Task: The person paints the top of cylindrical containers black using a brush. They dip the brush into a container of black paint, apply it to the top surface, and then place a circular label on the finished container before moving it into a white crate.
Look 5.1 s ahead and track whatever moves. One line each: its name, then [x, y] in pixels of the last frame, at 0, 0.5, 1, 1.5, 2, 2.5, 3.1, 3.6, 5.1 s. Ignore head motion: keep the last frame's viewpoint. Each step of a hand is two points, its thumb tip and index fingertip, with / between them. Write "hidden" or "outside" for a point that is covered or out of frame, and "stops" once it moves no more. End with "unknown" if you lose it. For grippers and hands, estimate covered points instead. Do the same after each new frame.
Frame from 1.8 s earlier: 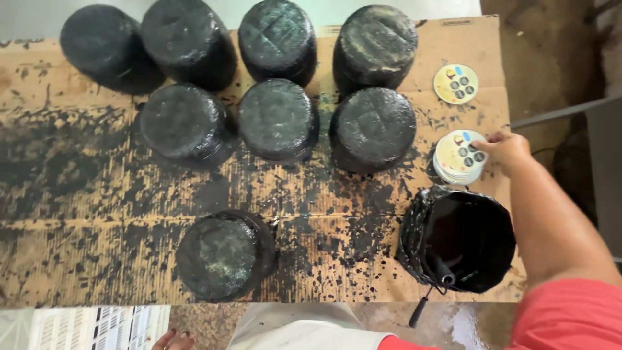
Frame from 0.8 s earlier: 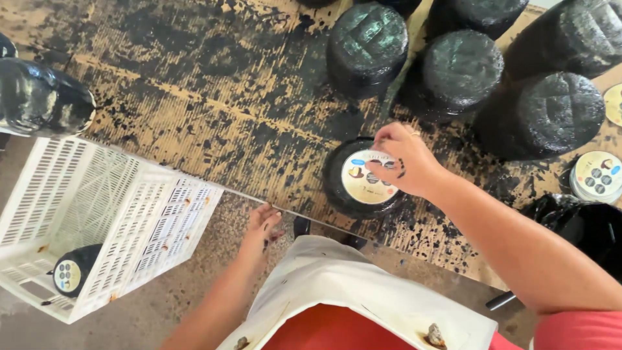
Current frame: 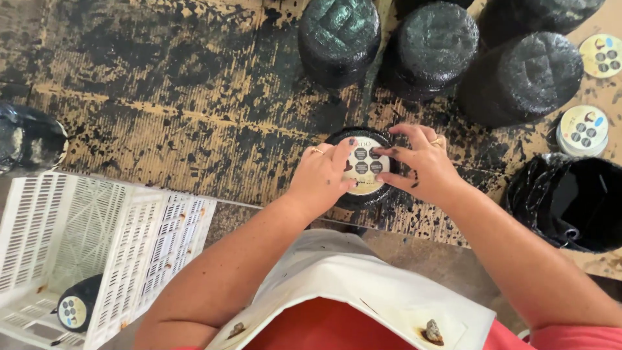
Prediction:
round printed label: [363, 165] [365, 167] [360, 168] [360, 168] [356, 173] [328, 179] [52, 254] [70, 249] [79, 262]
black-coated cylinder: [362, 168] [362, 168] [362, 168] [362, 168] [356, 174] [320, 181] [42, 253] [66, 251] [89, 258]
left hand: [351, 183]/[352, 141] [352, 185]/[356, 138] [327, 162]/[319, 130] [313, 156]/[306, 144] [306, 143]/[321, 159] [233, 169]/[263, 164] outside/[27, 256] outside/[49, 248] [80, 263]/[82, 264]
right hand: [379, 178]/[380, 153] [377, 182]/[379, 152] [389, 183]/[397, 156] [421, 156]/[422, 140] [398, 158]/[389, 166] [378, 190]/[362, 163] [71, 202]/[79, 212] [91, 217]/[108, 225] [134, 233]/[146, 227]

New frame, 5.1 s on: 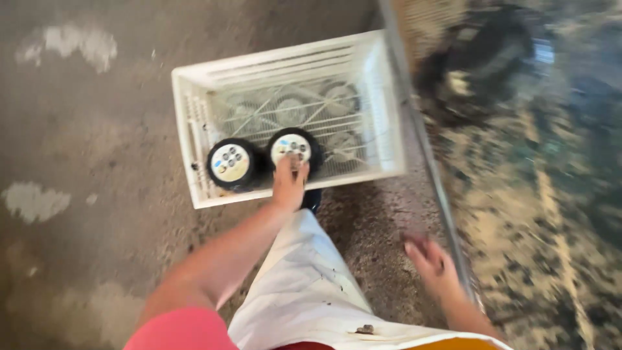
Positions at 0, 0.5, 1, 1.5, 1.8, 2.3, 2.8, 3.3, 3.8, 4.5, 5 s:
left hand: [305, 165]/[299, 160] [478, 311]/[474, 287] outside outside outside outside outside outside outside outside outside
right hand: [409, 247]/[407, 242] outside unknown

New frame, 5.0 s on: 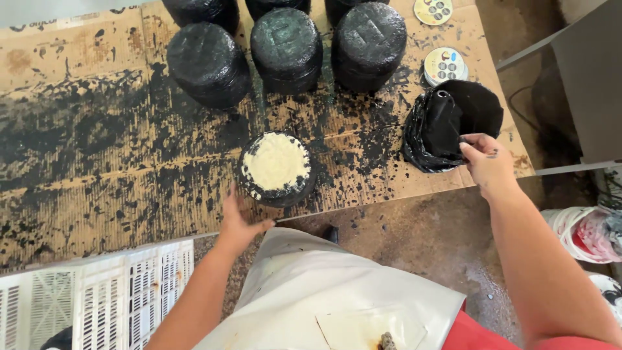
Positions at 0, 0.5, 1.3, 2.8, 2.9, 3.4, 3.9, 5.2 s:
small black paint roller: [449, 124] [480, 128] [287, 122] [320, 182] [321, 161] [264, 122] [272, 151] [238, 171]
left hand: [276, 221]/[230, 182] [279, 207]/[236, 173] [240, 248]/[209, 220] [223, 253]/[208, 226] [222, 254]/[208, 228] [211, 254]/[200, 231] [213, 259]/[198, 236] [201, 270]/[190, 245]
right hand: [464, 144]/[462, 139] [488, 150]/[485, 149] [311, 142]/[304, 132] [340, 213]/[341, 201] [333, 186]/[335, 175] [289, 133]/[286, 128] [300, 174]/[299, 168] [254, 208]/[259, 211]

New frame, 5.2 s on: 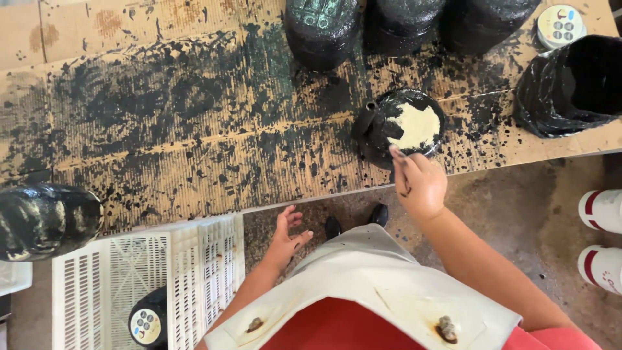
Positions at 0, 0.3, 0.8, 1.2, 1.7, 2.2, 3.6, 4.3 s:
small black paint roller: [377, 126] [408, 146] [414, 164] [424, 160] [392, 162] [458, 183] [397, 159] [423, 174]
left hand: [311, 232]/[292, 208] [310, 234]/[290, 210] [311, 236]/[291, 211] [312, 236]/[292, 209] [313, 232]/[297, 207] [306, 231]/[290, 208] [313, 243]/[295, 222] [319, 236]/[300, 212]
right hand: [399, 163]/[401, 167] [423, 183]/[420, 180] [440, 202]/[443, 212] [451, 194]/[456, 200] [415, 191]/[410, 186] [474, 222]/[479, 209] [404, 185]/[411, 196] [446, 202]/[450, 217]

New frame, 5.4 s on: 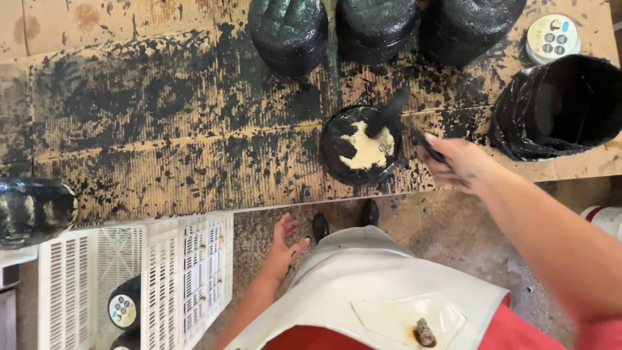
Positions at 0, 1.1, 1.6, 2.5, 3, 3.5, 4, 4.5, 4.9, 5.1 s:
small black paint roller: [398, 117] [375, 151] [389, 105] [391, 106] [387, 112] [402, 163] [421, 175] [405, 163] [364, 161] [403, 188]
left hand: [308, 238]/[286, 216] [313, 228]/[296, 205] [309, 225]/[289, 202] [299, 224]/[286, 200] [295, 226]/[279, 200] [287, 225]/[273, 197] [282, 228]/[270, 199] [280, 230]/[269, 201] stops
right hand: [426, 132]/[441, 164] [403, 163]/[406, 188] [416, 132]/[408, 134] [421, 127]/[414, 139] [411, 132]/[417, 146] [434, 190]/[432, 205] [422, 210]/[409, 217] [402, 210]/[397, 216] [379, 200]/[381, 196] [417, 223]/[418, 222]

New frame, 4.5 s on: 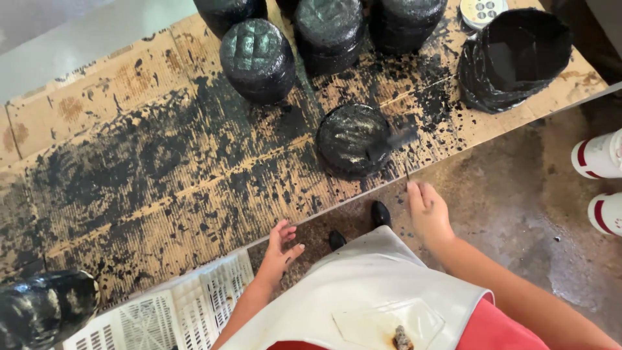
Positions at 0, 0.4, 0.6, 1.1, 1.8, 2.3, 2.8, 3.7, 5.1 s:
small black paint roller: [399, 146] [363, 153] [406, 167] [382, 172] [403, 159] [410, 145] [392, 109] [471, 76] [558, 19]
left hand: [304, 247]/[284, 223] [304, 245]/[285, 221] [301, 247]/[281, 223] [301, 249]/[281, 224] [324, 243]/[306, 220] [336, 234]/[313, 222] [350, 248]/[324, 237] [360, 236]/[333, 225] [358, 229]/[330, 218]
right hand: [412, 189]/[409, 196] [388, 183]/[389, 180] [430, 194]/[431, 194] [414, 188]/[419, 186] [428, 179]/[416, 190] [438, 163]/[430, 178] [415, 127]/[415, 143] [506, 98]/[509, 120] [576, 53]/[569, 57]

